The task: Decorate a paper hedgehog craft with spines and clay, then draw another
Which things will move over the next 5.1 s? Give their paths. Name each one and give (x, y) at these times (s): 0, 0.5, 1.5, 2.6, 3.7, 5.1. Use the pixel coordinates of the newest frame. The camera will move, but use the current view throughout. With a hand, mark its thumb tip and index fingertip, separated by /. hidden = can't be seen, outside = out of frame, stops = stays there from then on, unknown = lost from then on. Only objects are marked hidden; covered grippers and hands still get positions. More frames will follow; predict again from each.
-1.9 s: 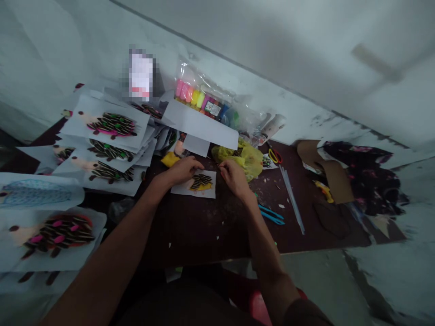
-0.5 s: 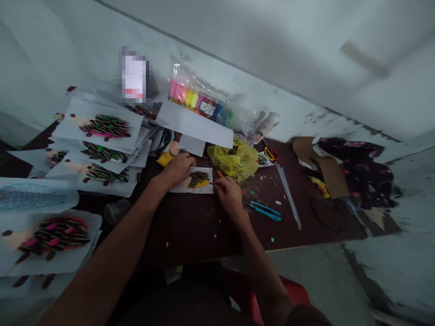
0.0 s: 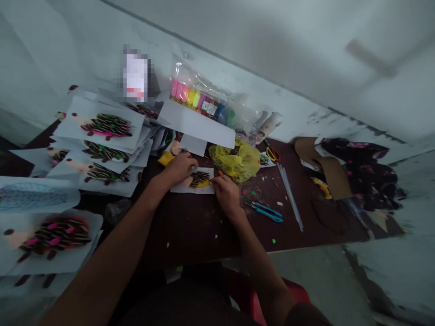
small dark spine piece: hidden hidden hidden (219, 176) (208, 181) hidden
right hand: (215, 182)/(208, 181) (212, 183)/(206, 182) (216, 164)/(216, 168) (219, 178)/(218, 174) (212, 183)/(207, 184) (217, 160)/(212, 160)

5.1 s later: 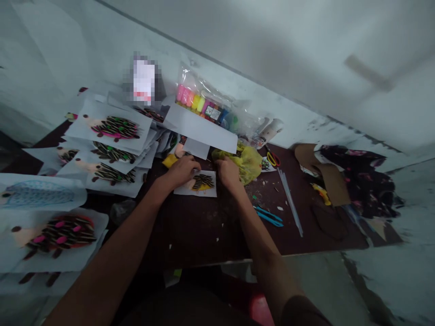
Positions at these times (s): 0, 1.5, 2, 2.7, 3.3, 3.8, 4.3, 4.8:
small dark spine piece: hidden hidden (208, 164) (212, 184) (208, 185) (206, 185) (204, 185) hidden
right hand: (220, 164)/(214, 164) (215, 163)/(213, 162) (209, 164)/(207, 164) (214, 185)/(210, 185) (210, 186)/(207, 187) (210, 186)/(206, 189) (207, 185)/(205, 188) (205, 184)/(203, 186)

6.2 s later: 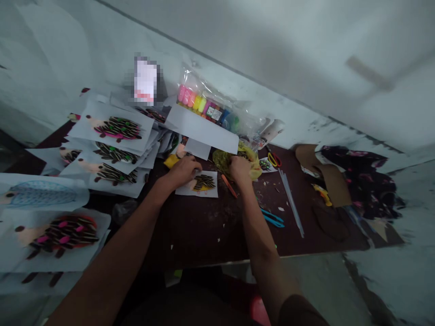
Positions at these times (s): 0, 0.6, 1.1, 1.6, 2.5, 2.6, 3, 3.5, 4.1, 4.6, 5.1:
small dark spine piece: hidden (232, 171) (227, 184) (217, 187) (205, 186) (205, 186) hidden hidden hidden hidden hidden
right hand: (233, 161)/(230, 163) (233, 172)/(230, 170) (229, 186)/(226, 185) (220, 189)/(214, 187) (207, 187)/(205, 189) (207, 187)/(205, 189) (207, 187)/(205, 190) (228, 186)/(225, 186) (223, 184)/(221, 186) (209, 190)/(205, 191) (208, 188)/(206, 189)

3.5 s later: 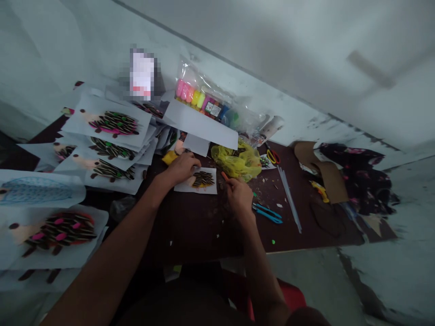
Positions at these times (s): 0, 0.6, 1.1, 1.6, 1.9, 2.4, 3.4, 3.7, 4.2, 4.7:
right hand: (227, 183)/(224, 182) (222, 181)/(220, 182) (208, 187)/(204, 187) (207, 184)/(205, 186) (207, 185)/(205, 187) (206, 184)/(203, 187) (223, 185)/(220, 186) (225, 184)/(220, 182) (216, 186)/(210, 186) (213, 187)/(208, 188)

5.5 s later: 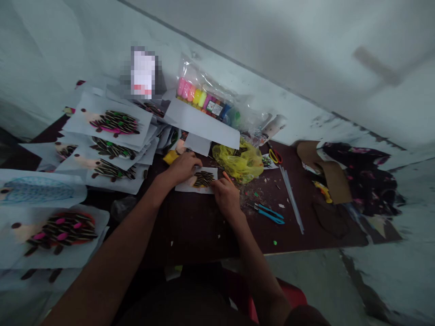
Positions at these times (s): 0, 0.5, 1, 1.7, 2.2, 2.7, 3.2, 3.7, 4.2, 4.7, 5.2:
small dark spine piece: hidden hidden hidden hidden hidden (238, 157) (239, 156) (212, 178) (208, 183) hidden hidden
right hand: (214, 185)/(208, 186) (214, 186)/(208, 187) (224, 175)/(220, 176) (232, 160)/(230, 162) (237, 159)/(233, 159) (238, 157)/(235, 158) (240, 159)/(237, 156) (216, 182)/(210, 178) (208, 185)/(205, 188) stops

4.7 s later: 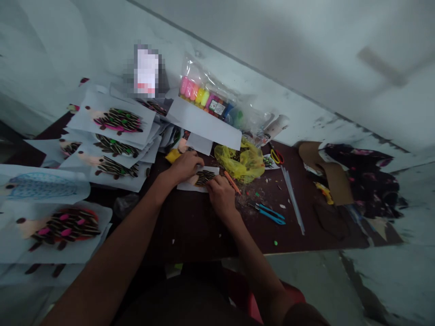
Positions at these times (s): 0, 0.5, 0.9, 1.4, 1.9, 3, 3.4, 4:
right hand: (207, 185)/(205, 189) (208, 185)/(206, 188) (209, 184)/(207, 187) (227, 170)/(223, 171) (233, 164)/(229, 162) (244, 168)/(242, 163) (227, 172)/(218, 168) (222, 169)/(218, 170)

